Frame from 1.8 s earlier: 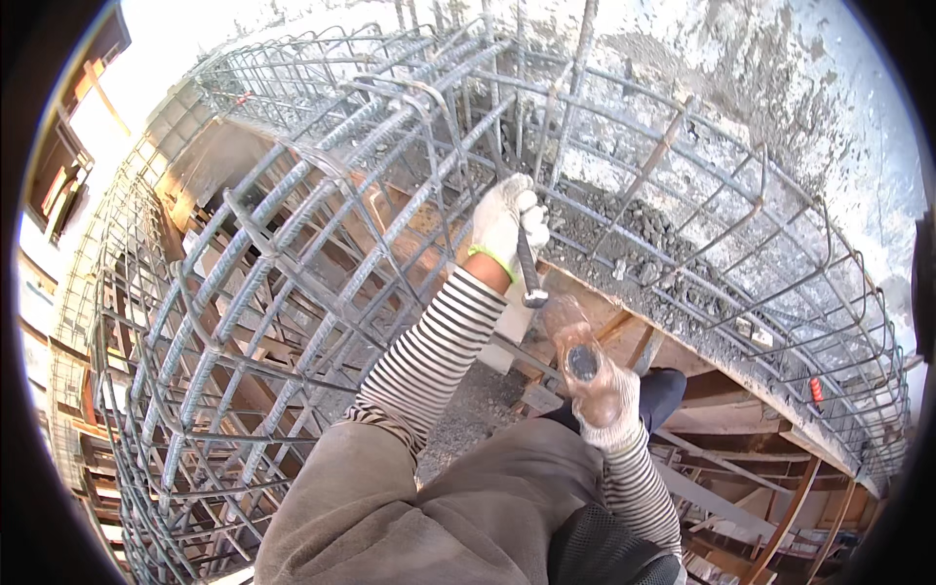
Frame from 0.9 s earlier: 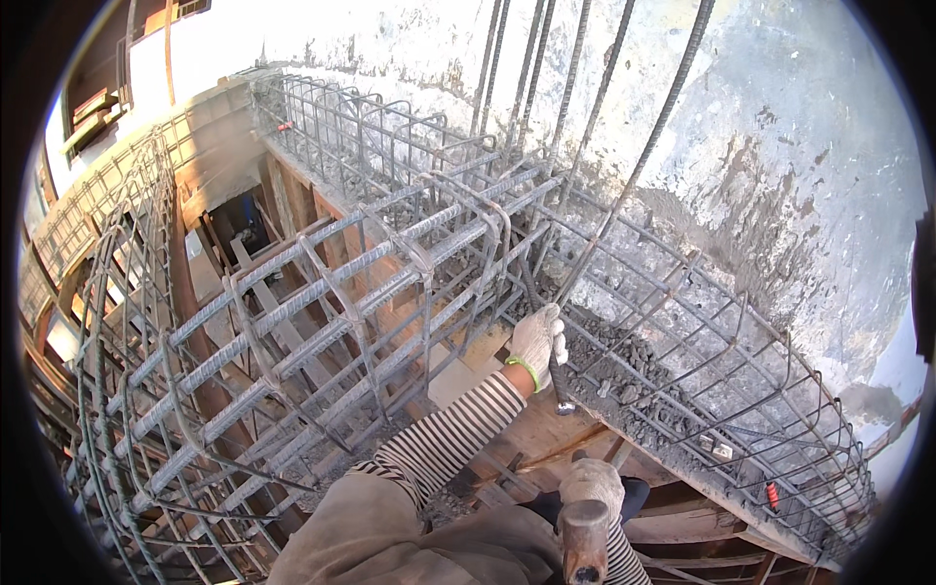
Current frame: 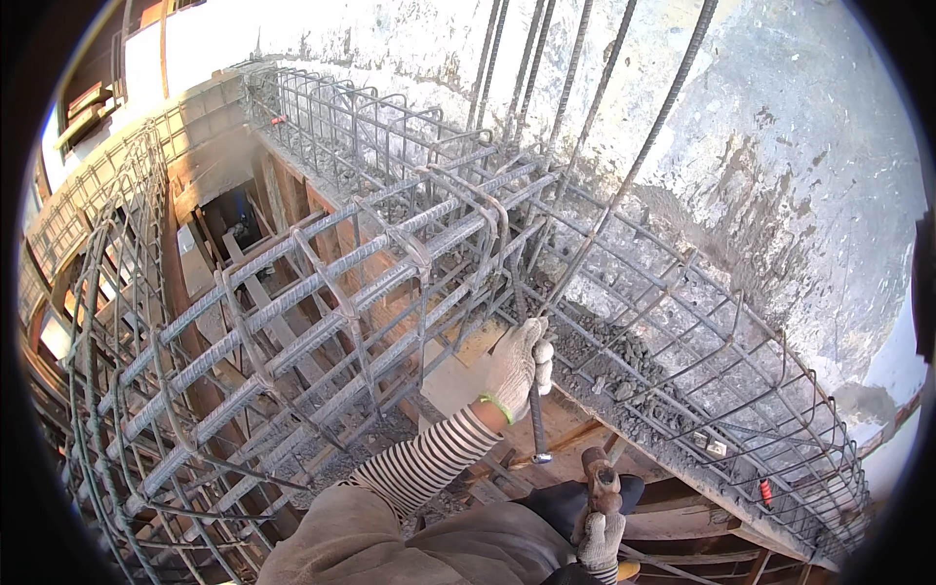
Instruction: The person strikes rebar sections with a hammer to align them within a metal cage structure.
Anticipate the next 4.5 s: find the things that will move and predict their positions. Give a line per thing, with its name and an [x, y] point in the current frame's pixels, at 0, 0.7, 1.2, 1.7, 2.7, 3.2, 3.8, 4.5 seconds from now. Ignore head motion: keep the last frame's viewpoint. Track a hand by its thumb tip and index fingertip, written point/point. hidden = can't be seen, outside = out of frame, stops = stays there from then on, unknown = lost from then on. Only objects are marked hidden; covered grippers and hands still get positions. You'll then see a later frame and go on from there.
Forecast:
steel rebar chisel: [526, 351] [570, 394] [501, 220] [546, 196] [515, 175] [509, 170] [551, 171] [526, 170]
ball-peen hammer with orange and black handle: [603, 487] [622, 486] [613, 526] [624, 527] [605, 525] [615, 524] [828, 409] [718, 134]
left hand: [537, 319]/[545, 327] [599, 392]/[599, 387] [512, 189]/[570, 226] [608, 160]/[577, 139] [557, 124]/[556, 145] [542, 140]/[546, 154] [600, 170]/[587, 179] [574, 178]/[553, 172]
right hand: [596, 515]/[583, 520] [599, 516]/[617, 485] [599, 546]/[591, 557] [605, 544]/[598, 554] [585, 545]/[585, 557] [596, 547]/[597, 561] [808, 443]/[784, 401] [631, 239]/[619, 230]

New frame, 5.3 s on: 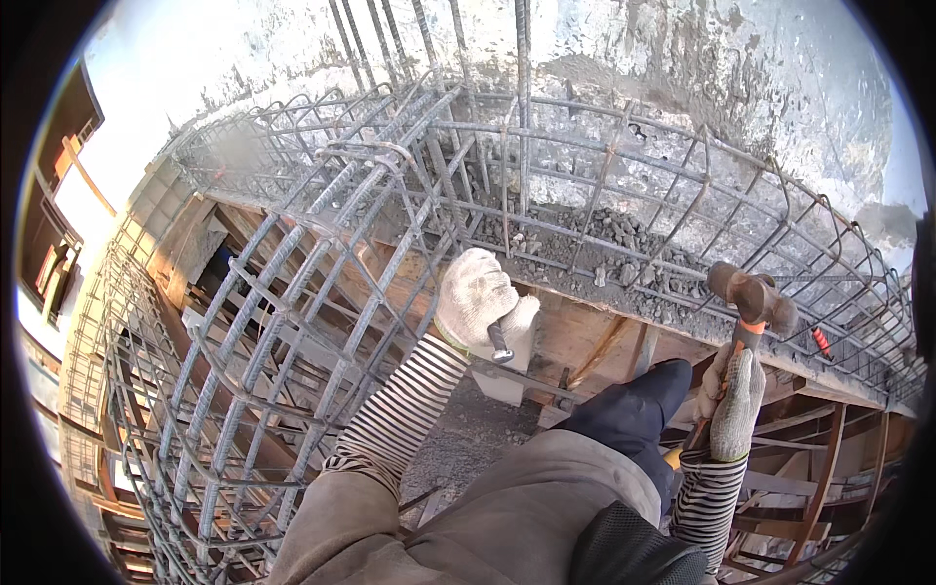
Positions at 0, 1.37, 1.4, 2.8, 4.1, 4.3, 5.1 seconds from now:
steel rebar chisel: [483, 307] [479, 135] [484, 133] [554, 289] [514, 272] [455, 272] [484, 262]
ball-peen hammer with orange and black handle: [746, 333] [880, 307] [888, 303] [693, 394] [563, 382] [604, 444] [690, 447]
left hand: [521, 296]/[500, 299] [564, 98]/[539, 114] [567, 92]/[543, 108] [635, 375]/[637, 341] [539, 261]/[528, 259] [480, 268]/[474, 271] [501, 224]/[494, 229]
right hand: [746, 349]/[720, 363] [843, 350]/[798, 308] [857, 347]/[806, 306] [671, 419]/[657, 411] [555, 424]/[570, 387] [567, 452]/[573, 424] [603, 406]/[606, 384]

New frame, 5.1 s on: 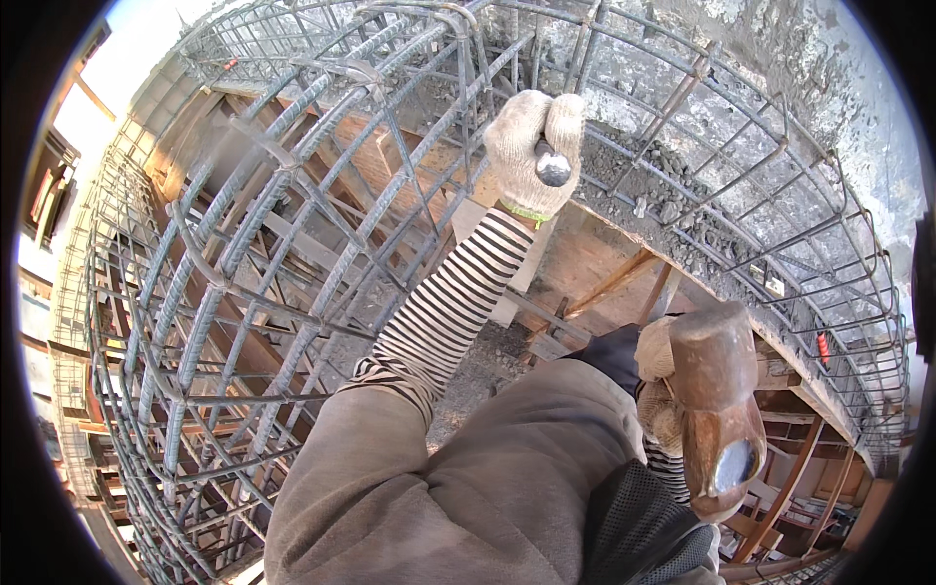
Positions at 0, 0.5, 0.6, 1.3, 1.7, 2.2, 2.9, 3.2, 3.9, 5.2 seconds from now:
steel rebar chisel: [544, 152] [557, 173] [546, 186] [512, 180] [503, 179] [477, 178] [490, 178] [487, 180] [495, 171] [477, 177]
ball-peen hammer with orange and black handle: [714, 409] [665, 410] [643, 359] [571, 430] [574, 339] [565, 336] [493, 414] [497, 383] [455, 352] [696, 280]
left hand: [574, 113]/[561, 119] [579, 142]/[568, 150] [577, 148]/[563, 145] [541, 155]/[540, 150] [526, 133]/[523, 138] [494, 137]/[507, 152] [509, 141]/[515, 152] [508, 137]/[513, 148] [532, 141]/[519, 150] [493, 123]/[508, 137]
right hand: [635, 344]/[639, 320] [626, 384]/[627, 339] [658, 370]/[647, 323] [543, 394]/[565, 323] [570, 386]/[596, 332] [566, 375]/[583, 352] [505, 426]/[539, 353] [503, 381]/[547, 324] [505, 378]/[515, 362] [698, 326]/[652, 342]

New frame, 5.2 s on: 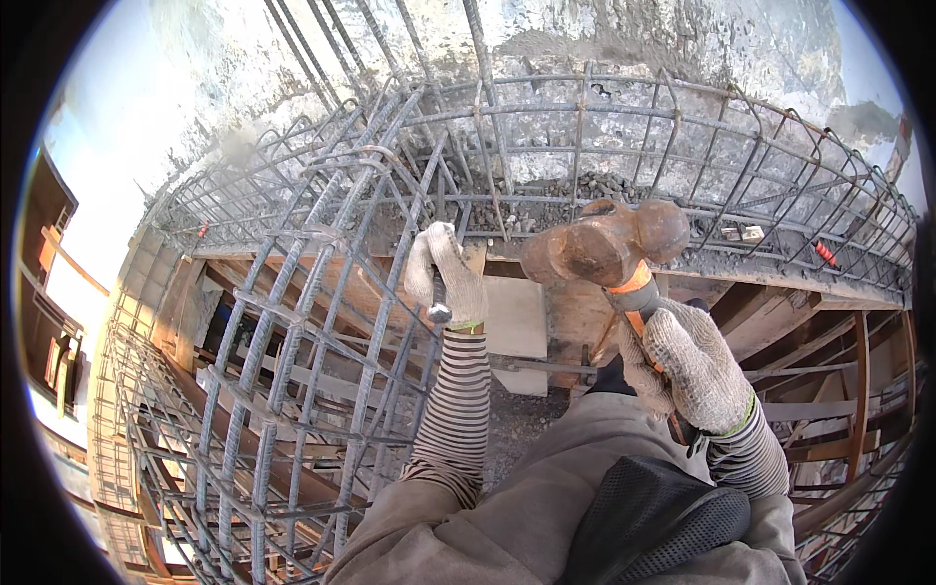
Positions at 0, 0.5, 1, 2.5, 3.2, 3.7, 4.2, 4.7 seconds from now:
steel rebar chisel: [439, 284] [527, 268] [590, 316] [531, 310] [517, 289] [496, 284] [505, 284] [494, 265]
ball-peen hammer with orange and black handle: [632, 285] [758, 337] [754, 360] [576, 290] [645, 313] [682, 338] [622, 414] [580, 372]
left hand: [432, 236]/[450, 240] [635, 364]/[591, 338] [695, 386]/[666, 370] [495, 262]/[512, 260] [518, 290]/[546, 286] [477, 250]/[499, 252] [479, 234]/[489, 240] [470, 222]/[477, 233]
right hand: [647, 321]/[624, 352] [759, 362]/[744, 378] [744, 381]/[737, 391] [562, 333]/[574, 329] [645, 346]/[658, 347] [663, 370]/[673, 367] [625, 405]/[629, 368] [595, 367]/[599, 342]

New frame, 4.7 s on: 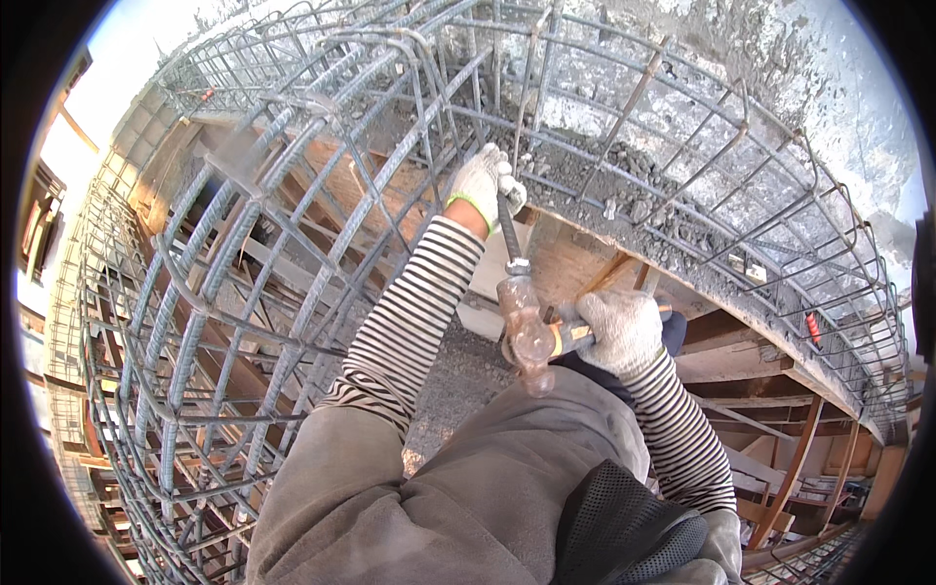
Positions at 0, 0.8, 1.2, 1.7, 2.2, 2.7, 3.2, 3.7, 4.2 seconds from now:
steel rebar chisel: [500, 197] [498, 206] [491, 214] [491, 226] [499, 239] [533, 202] [542, 184] [540, 207] [503, 223]
ball-peen hammer with orange and black handle: [553, 339] [553, 337] [542, 385] [543, 310] [614, 363] [634, 334] [643, 353] [605, 324] [591, 386]
left hand: [491, 146]/[494, 159] [492, 153]/[500, 165] [484, 149]/[489, 165] [485, 175]/[496, 182] [494, 197]/[509, 201] [513, 147]/[516, 158] [518, 131]/[525, 146] [517, 156]/[528, 174] [498, 167]/[496, 179]
right hand: [569, 340]/[583, 316] [572, 341]/[581, 319] [558, 360]/[574, 343] [547, 338]/[563, 336] [604, 385]/[612, 391] [616, 364]/[619, 361] [599, 336]/[606, 315] [569, 351]/[570, 337] [577, 373]/[570, 356]

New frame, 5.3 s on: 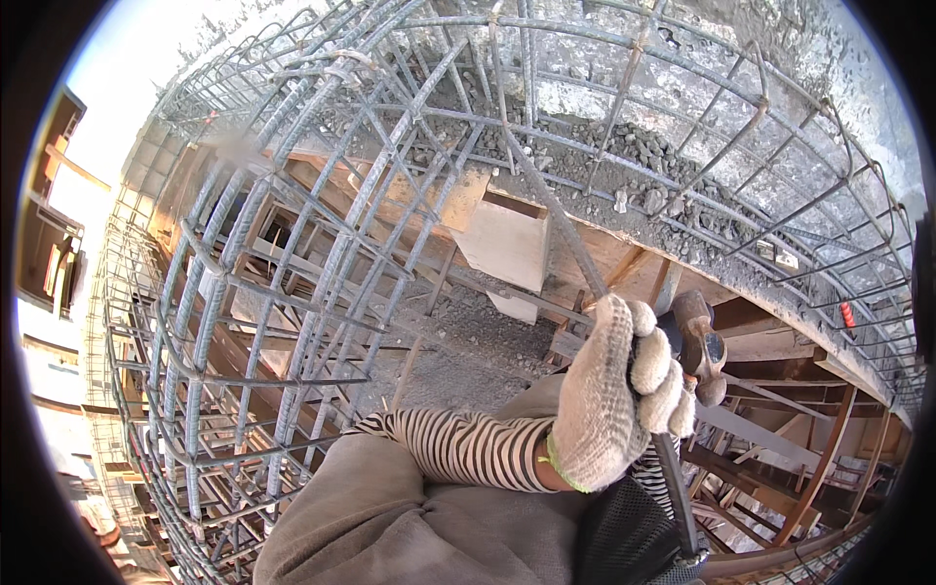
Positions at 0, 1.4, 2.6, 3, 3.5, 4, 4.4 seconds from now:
steel rebar chisel: [603, 300] [602, 118] [588, 125] [587, 133] [578, 110] [580, 112] [572, 114]
ball-peen hammer with orange and black handle: [696, 351] [802, 343] [859, 305] [775, 252] [778, 268] [795, 244] [712, 214]
left hand: [601, 308]/[654, 317] [524, 91]/[546, 86] [513, 98]/[540, 88] [524, 94]/[541, 94] [531, 82]/[529, 83] [536, 92]/[527, 91] [523, 88]/[534, 91]
right hand: [695, 391]/[665, 364] [803, 353]/[754, 323] [858, 315]/[811, 317] [750, 263]/[741, 290] [752, 278]/[739, 300] [770, 258]/[758, 278] [699, 236]/[696, 255]

